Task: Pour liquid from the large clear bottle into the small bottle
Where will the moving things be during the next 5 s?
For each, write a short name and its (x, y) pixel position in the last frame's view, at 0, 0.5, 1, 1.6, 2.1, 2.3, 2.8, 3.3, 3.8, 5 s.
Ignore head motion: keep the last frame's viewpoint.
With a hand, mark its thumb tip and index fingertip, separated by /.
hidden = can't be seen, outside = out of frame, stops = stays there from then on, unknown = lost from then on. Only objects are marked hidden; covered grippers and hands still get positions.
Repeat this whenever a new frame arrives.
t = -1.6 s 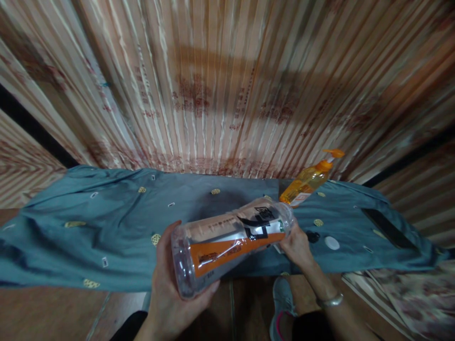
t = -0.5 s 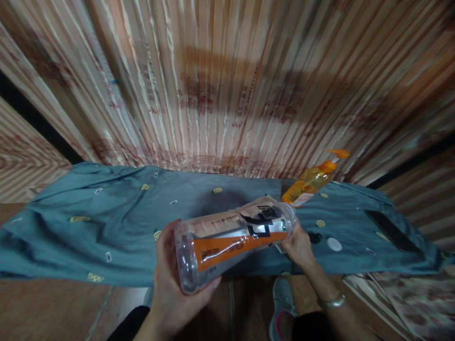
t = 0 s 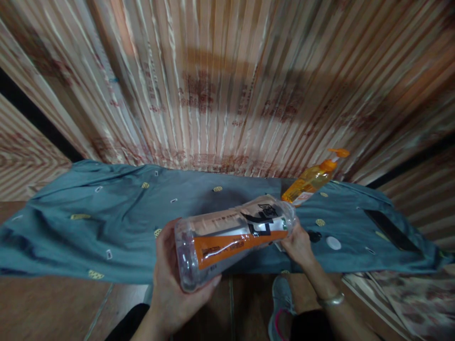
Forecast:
left hand: (215, 261)/(181, 219) (209, 264)/(176, 222) (214, 264)/(179, 221) (212, 264)/(180, 221) (212, 264)/(179, 220) (213, 263)/(182, 220) (211, 262)/(180, 220) (209, 258)/(177, 214) (212, 259)/(177, 215) (207, 257)/(177, 217)

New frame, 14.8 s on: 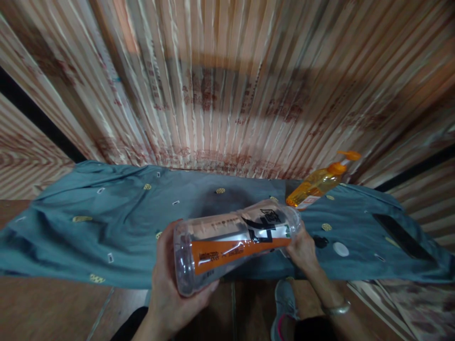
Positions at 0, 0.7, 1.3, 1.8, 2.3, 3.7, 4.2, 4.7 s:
left hand: (208, 264)/(180, 222) (212, 266)/(182, 220) (210, 267)/(178, 222) (210, 264)/(181, 220) (208, 264)/(179, 219) (202, 267)/(175, 221) (199, 263)/(170, 218) (203, 266)/(169, 221)

